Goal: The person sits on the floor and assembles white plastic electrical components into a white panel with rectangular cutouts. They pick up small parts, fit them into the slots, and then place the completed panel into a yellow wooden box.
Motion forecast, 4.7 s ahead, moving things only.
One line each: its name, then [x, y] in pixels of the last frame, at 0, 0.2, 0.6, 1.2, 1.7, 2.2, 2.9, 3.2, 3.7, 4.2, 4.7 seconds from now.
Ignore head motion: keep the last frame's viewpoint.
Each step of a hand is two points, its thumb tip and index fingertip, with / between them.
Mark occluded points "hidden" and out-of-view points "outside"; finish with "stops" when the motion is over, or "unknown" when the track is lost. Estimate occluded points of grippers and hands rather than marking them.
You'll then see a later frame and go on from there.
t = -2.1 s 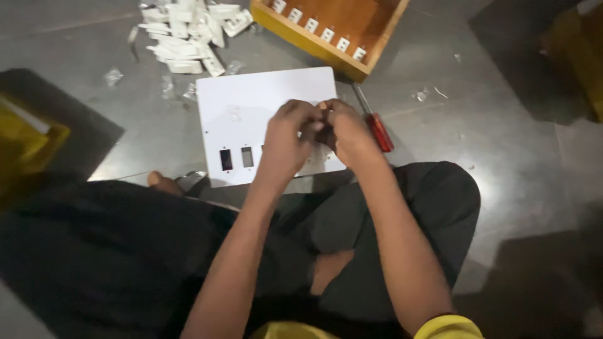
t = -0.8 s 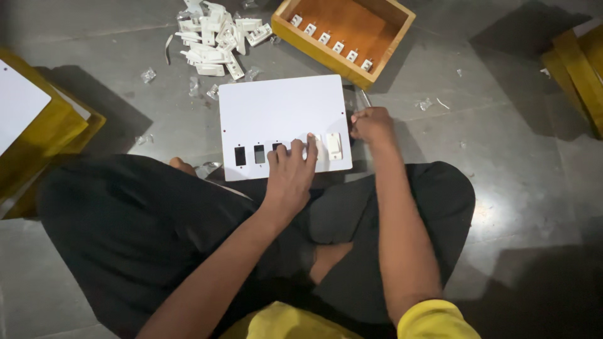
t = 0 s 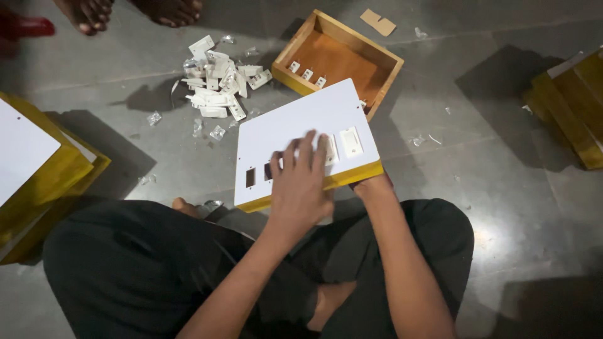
white switch panel with yellow wooden frame: [306, 146] [318, 141] [322, 138] [332, 142] [312, 148] [330, 156] stops
left hand: [326, 193]/[324, 138] [335, 193]/[340, 149] [331, 198]/[346, 148] [329, 191]/[340, 147] [307, 156]/[282, 116] [307, 161]/[292, 126] [305, 164]/[291, 128] [301, 161]/[290, 127] stops
right hand: [359, 140]/[348, 133] [364, 134]/[351, 129] [369, 130]/[354, 124] [385, 117]/[372, 111] [332, 125]/[328, 120] [334, 134]/[337, 131] [334, 135]/[332, 126] [327, 142]/[331, 126] [324, 144]/[327, 133] [323, 142]/[327, 135] [324, 142]/[333, 134]

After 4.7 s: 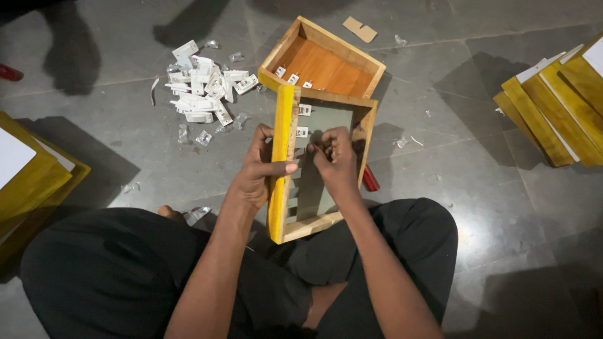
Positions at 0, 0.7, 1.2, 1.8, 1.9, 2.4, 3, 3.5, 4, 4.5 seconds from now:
left hand: [291, 169]/[277, 138] [282, 158]/[271, 133] [283, 162]/[277, 130] stops
right hand: [315, 149]/[323, 141] [310, 141]/[323, 129] [297, 135]/[306, 117] [301, 139]/[300, 112] [301, 138]/[300, 111] [298, 142]/[294, 126] [297, 141]/[292, 127] [306, 142]/[296, 124] [299, 141]/[298, 125] [304, 143]/[295, 126]

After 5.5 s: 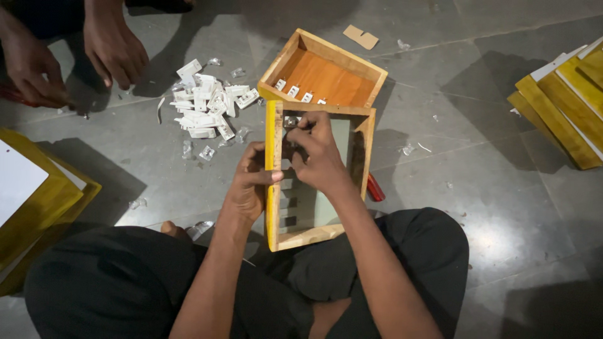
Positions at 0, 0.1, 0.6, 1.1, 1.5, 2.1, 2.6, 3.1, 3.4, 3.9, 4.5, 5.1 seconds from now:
white switch panel with yellow wooden frame: [318, 174] [318, 174] [318, 172] [319, 174] [320, 175] [319, 175] [317, 175] [316, 174] [316, 172] [278, 188] [269, 201] [271, 188]
left hand: [277, 178]/[274, 148] [277, 177]/[273, 146] [279, 174]/[274, 146] [278, 176]/[274, 147] [280, 178]/[276, 148] [278, 177]/[274, 149] [278, 178]/[273, 149] [277, 179]/[274, 149] [279, 178]/[271, 147] [282, 205]/[268, 166] [297, 233]/[297, 183] [299, 230]/[314, 204]
right hand: [298, 156]/[289, 139] [297, 157]/[288, 138] [293, 156]/[294, 122] [293, 158]/[296, 118] [292, 157]/[297, 120] [300, 156]/[291, 137] [306, 157]/[292, 137] [305, 156]/[290, 140] [302, 160]/[289, 139] [363, 127]/[359, 123] [361, 121]/[345, 132] [322, 167]/[323, 153]

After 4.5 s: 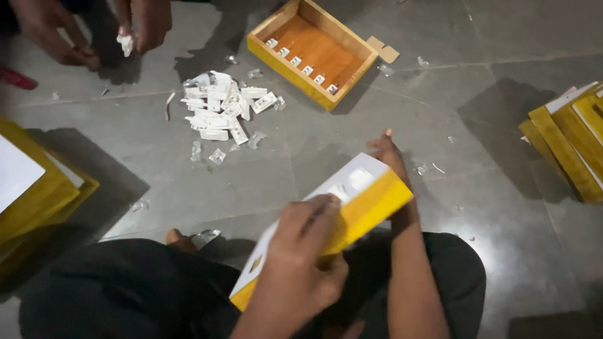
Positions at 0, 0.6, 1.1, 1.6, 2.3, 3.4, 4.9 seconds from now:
white switch panel with yellow wooden frame: [320, 231] [295, 199] [278, 198] stops
white plastic switch: hidden hidden hidden [315, 168] [296, 213] [294, 220] [294, 220]
small clear plastic screw packet: [217, 156] [217, 156] [217, 156] [217, 156] [217, 156] hidden [321, 160]
left hand: [332, 257]/[337, 204] [319, 243]/[338, 219] [242, 132]/[238, 132] [297, 167]/[296, 170] [281, 168]/[262, 164] [214, 139]/[215, 135] [315, 156]/[316, 152]
right hand: [387, 131]/[366, 139] [342, 176]/[342, 161] [342, 172]/[340, 171] [327, 177]/[324, 164] [291, 221]/[308, 212] [336, 166]/[332, 164] [327, 162]/[327, 152]

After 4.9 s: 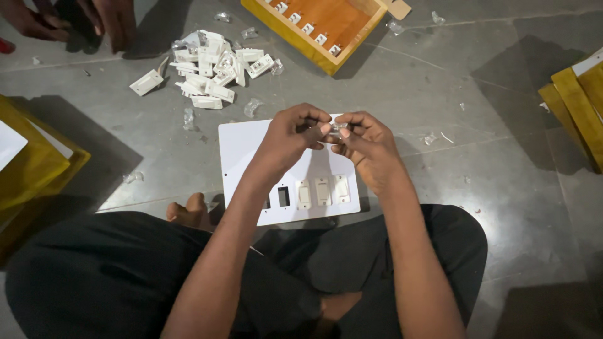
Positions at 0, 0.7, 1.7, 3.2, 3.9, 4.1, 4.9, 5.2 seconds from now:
small clear plastic screw packet: [334, 130] [330, 130] [331, 128] [390, 125] [324, 123] [325, 123] hidden hidden
left hand: [328, 126]/[329, 121] [322, 126]/[312, 118] [333, 125]/[329, 127] [331, 105]/[327, 126] [317, 115]/[318, 118] [320, 116]/[321, 124] [302, 136]/[297, 135] [304, 138]/[299, 147]
right hand: [341, 132]/[341, 121] [334, 134]/[337, 129] [332, 130]/[336, 127] [396, 122]/[400, 118] [327, 136]/[334, 116] [330, 131]/[332, 128] [325, 147]/[322, 148] [328, 139]/[327, 138]

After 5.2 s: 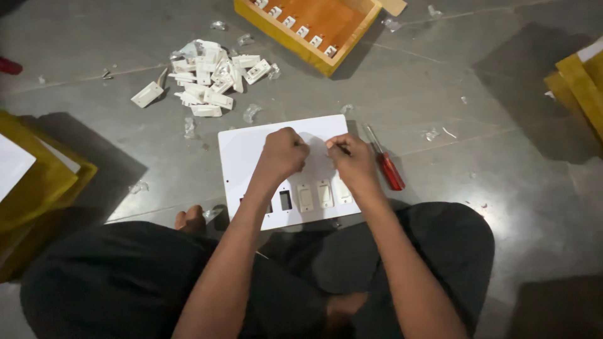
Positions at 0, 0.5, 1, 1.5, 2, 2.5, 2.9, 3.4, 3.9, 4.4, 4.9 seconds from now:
small clear plastic screw packet: hidden hidden [318, 141] [318, 141] [319, 141] [317, 136] [312, 141] [317, 136] [292, 135] [266, 134] [266, 134]
left hand: [304, 146]/[300, 155] [306, 139]/[303, 140] [309, 141]/[312, 139] [301, 145]/[312, 137] [311, 145]/[314, 140] [312, 136]/[311, 140] [301, 145]/[303, 135] [309, 144]/[311, 144] [275, 140]/[271, 125] [308, 150]/[308, 147] [306, 145]/[308, 145]
right hand: [328, 146]/[327, 145] [315, 156]/[314, 149] [323, 140]/[324, 136] [325, 138]/[344, 125] [325, 138]/[344, 122] [322, 143]/[324, 137] [322, 151]/[317, 148] [326, 143]/[324, 134] [328, 174]/[315, 148] [332, 155]/[325, 146] [332, 163]/[322, 147]

